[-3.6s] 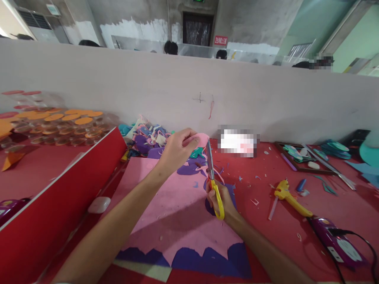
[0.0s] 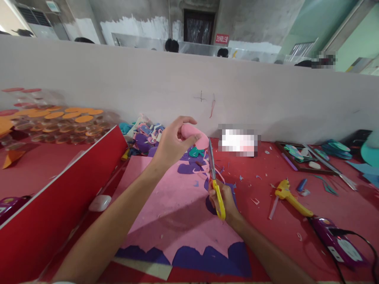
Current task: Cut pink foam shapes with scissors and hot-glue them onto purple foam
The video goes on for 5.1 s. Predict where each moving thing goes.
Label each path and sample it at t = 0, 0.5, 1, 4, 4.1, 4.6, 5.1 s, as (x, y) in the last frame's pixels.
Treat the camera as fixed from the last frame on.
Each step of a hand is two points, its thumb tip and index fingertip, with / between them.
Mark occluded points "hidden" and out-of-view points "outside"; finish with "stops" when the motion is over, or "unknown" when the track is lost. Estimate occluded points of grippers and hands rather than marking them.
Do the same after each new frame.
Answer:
scissors with yellow and red handles: (214, 179) (214, 177) (214, 176) (223, 166) (224, 165) (222, 168) (222, 164)
curved pink foam cutout: (195, 135) (193, 133) (196, 137) (195, 161) (198, 168) (198, 168) (202, 173)
left hand: (199, 136)/(196, 126) (193, 131)/(194, 126) (197, 134)/(196, 129) (194, 158)/(194, 151) (198, 165)/(196, 160) (197, 167)/(195, 165) (201, 170)/(197, 171)

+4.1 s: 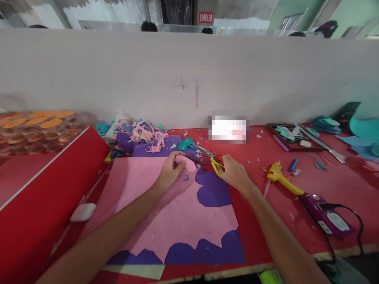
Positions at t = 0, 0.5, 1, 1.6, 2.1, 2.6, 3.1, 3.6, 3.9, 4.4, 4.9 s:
curved pink foam cutout: (186, 163) (186, 163) (190, 168) (196, 172) (200, 168) (198, 170) (199, 170) (198, 171) (192, 183) (194, 178) (200, 179)
curved purple foam cutout: hidden hidden hidden hidden (186, 165) (184, 165) (184, 165) (183, 164) (191, 169) stops
left hand: (185, 160)/(184, 154) (184, 162)/(182, 160) (188, 165)/(185, 166) (191, 174)/(194, 177) (182, 169)/(186, 162) (183, 169)/(187, 161) (184, 169)/(187, 160) (180, 165)/(184, 163) (183, 170)/(188, 170) (183, 168)/(195, 164) (188, 168)/(191, 166)
right hand: (219, 165)/(221, 164) (220, 163)/(222, 163) (207, 166)/(206, 170) (201, 169)/(200, 171) (205, 167)/(206, 163) (204, 169)/(204, 165) (203, 168)/(204, 166) (203, 168)/(205, 163) (195, 177)/(197, 177) (198, 174)/(199, 175) (205, 171)/(207, 176)

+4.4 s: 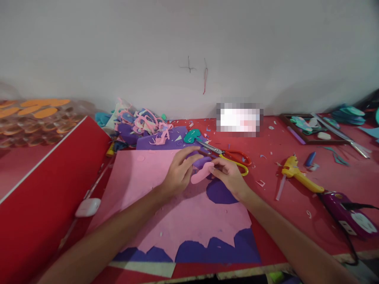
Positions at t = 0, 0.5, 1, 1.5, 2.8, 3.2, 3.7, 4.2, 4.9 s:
curved pink foam cutout: (203, 173) (210, 174) (211, 169) (209, 166) (205, 164) stops
left hand: (191, 162)/(204, 157) (197, 162)/(199, 159) (207, 177)/(205, 177) (199, 168)/(200, 171) (199, 163)/(197, 163) (199, 164)/(197, 164) (198, 163)/(197, 163) (199, 164)/(197, 164) (198, 165)/(194, 167)
right hand: (207, 168)/(208, 169) (214, 165)/(217, 170) (214, 163)/(214, 165) (212, 164)/(213, 165) (211, 164)/(214, 168) (212, 164)/(212, 167) (212, 164)/(211, 167) (214, 162)/(213, 166) (212, 163)/(215, 165)

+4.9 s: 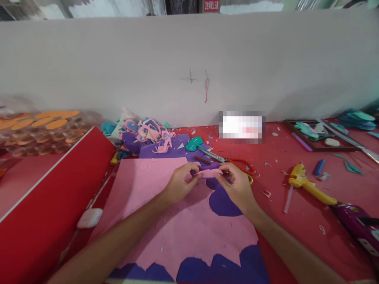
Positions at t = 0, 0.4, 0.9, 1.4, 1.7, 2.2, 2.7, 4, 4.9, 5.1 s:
curved pink foam cutout: (209, 173) (208, 174) (208, 174) (209, 174) (210, 173) (209, 173) (209, 174) (207, 180) (210, 174) (210, 173)
curved purple foam cutout: (209, 166) (208, 167) (208, 167) (209, 167) (209, 167) (209, 168) (209, 167) (207, 176) (209, 167) (209, 166)
left hand: (201, 174)/(197, 177) (202, 173)/(200, 173) (201, 172)/(199, 174) (203, 173)/(200, 174) (203, 173)/(200, 175) (202, 171)/(203, 164) (202, 171)/(203, 168) (205, 180)/(209, 177) (203, 171)/(203, 168) (202, 171)/(203, 166)
right hand: (216, 172)/(218, 175) (216, 172)/(218, 175) (215, 173)/(217, 175) (216, 171)/(217, 173) (216, 170)/(219, 173) (216, 171)/(220, 166) (215, 171)/(216, 172) (209, 179)/(211, 184) (215, 171)/(214, 169) (214, 173)/(215, 165)

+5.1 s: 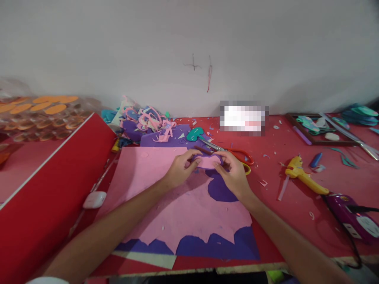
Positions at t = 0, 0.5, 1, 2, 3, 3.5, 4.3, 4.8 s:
curved pink foam cutout: (208, 162) (208, 163) (208, 166) (211, 176) (209, 176) (205, 177) stops
curved purple foam cutout: (208, 155) (207, 157) (205, 160) (209, 167) (209, 168) (204, 182) stops
left hand: (202, 159)/(202, 155) (203, 163)/(205, 154) (202, 163)/(207, 161) (203, 172)/(210, 171) (200, 171)/(209, 171) stops
right hand: (213, 162)/(214, 155) (214, 160)/(212, 156) (215, 161)/(209, 160) (217, 162)/(212, 163) (216, 162)/(211, 163) (209, 171)/(203, 164) stops

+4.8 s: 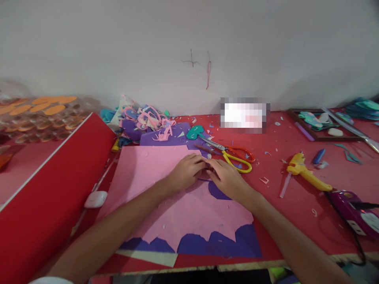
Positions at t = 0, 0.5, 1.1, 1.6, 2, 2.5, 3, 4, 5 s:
scissors with yellow and red handles: (224, 150) (224, 150) (224, 150) (224, 149) (223, 149) (222, 151) (221, 155) (209, 174) (209, 175)
curved purple foam cutout: (204, 180) (196, 173) (196, 174) stops
small pink foam disc: (144, 153) (146, 153) (147, 153) (165, 144) (182, 145) (181, 141) (183, 140) (187, 141) (189, 144)
left hand: (199, 170)/(208, 169) (168, 153)/(171, 155) (146, 150)/(146, 154) (165, 145)/(163, 148) (183, 145)/(180, 147) (183, 139)/(184, 144) (191, 139)/(188, 144) (195, 141)/(189, 158) (194, 142)/(189, 156)
right hand: (210, 170)/(202, 163) (209, 170)/(202, 166) (214, 164)/(208, 163) (232, 156)/(236, 154) (235, 156)/(235, 152) (239, 159)/(233, 149) (212, 164)/(224, 165) (208, 187)/(207, 184) (209, 188)/(208, 185)

